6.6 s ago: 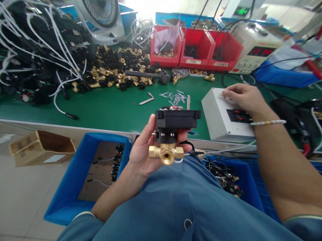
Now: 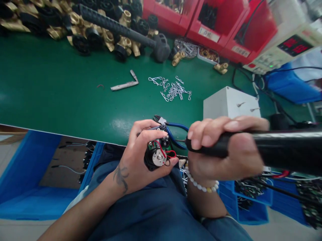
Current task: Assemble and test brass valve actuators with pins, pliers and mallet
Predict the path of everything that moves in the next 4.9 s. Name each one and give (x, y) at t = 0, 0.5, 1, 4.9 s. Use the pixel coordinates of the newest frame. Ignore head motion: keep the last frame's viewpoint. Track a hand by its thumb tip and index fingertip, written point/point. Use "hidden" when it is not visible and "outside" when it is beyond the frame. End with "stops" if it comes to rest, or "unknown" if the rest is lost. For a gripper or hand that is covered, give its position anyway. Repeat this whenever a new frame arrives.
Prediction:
black actuator with brass valve: (158, 151) (162, 152) (165, 156) (169, 155)
black electric screwdriver: (257, 149) (254, 137) hidden hidden
left hand: (172, 155)/(167, 137) (174, 154)/(169, 137) (177, 159)/(169, 144) (176, 159)/(175, 144)

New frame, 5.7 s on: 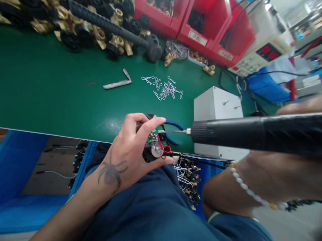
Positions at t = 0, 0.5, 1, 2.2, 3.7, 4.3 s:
black actuator with brass valve: (156, 143) (144, 127) (170, 160) hidden hidden (210, 191)
black electric screwdriver: hidden (260, 139) outside stops
left hand: (166, 151)/(160, 118) (156, 138)/(136, 105) unknown

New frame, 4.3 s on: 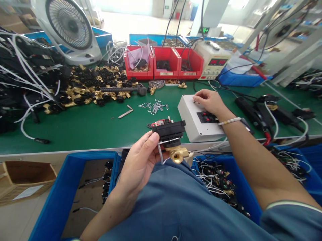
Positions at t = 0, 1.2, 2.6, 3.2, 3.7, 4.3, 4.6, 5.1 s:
black actuator with brass valve: (170, 135) (145, 146) (170, 141) (171, 141) (170, 140) (170, 140) (167, 139) (137, 131)
left hand: (158, 131)/(167, 129) (154, 130)/(162, 140) (160, 130)/(169, 130) (159, 130)/(167, 128) (157, 130)/(166, 127) (157, 128)/(166, 129) (154, 129)/(161, 127) (133, 121)/(130, 122)
right hand: (192, 98)/(193, 99) (192, 99)/(191, 99) (194, 94)/(193, 100) (193, 93)/(193, 99) (193, 92)/(193, 99) (192, 93)/(193, 99) (209, 85)/(207, 88) (182, 155)/(176, 152)

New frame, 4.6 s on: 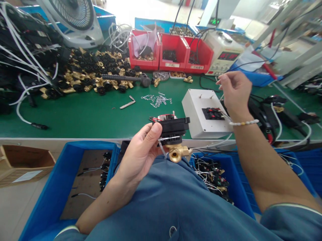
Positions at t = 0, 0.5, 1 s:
black actuator with brass valve: (173, 132) (139, 123) (130, 120)
black test cable connector: hidden (179, 148) (173, 146)
left hand: (160, 120)/(166, 120) (135, 112)/(132, 113) (132, 131)/(131, 142)
right hand: (219, 78)/(217, 82) (182, 150)/(176, 147) (177, 149)/(173, 147)

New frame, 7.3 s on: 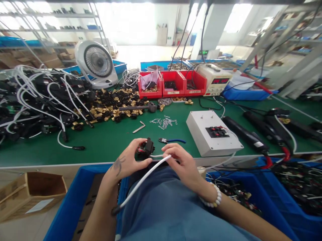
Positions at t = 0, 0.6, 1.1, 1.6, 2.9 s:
black actuator with white cable: (146, 149) (136, 140) stops
black test cable connector: hidden hidden (190, 172) (210, 163) (198, 174)
left hand: (150, 158)/(147, 142) (182, 160)/(184, 151) (184, 167)/(187, 164) (181, 167)/(183, 164) (189, 180)/(191, 176)
right hand: (166, 154)/(164, 158) (161, 175)/(159, 178) (189, 173)/(184, 170) (209, 166)/(199, 158) (196, 173)/(193, 179)

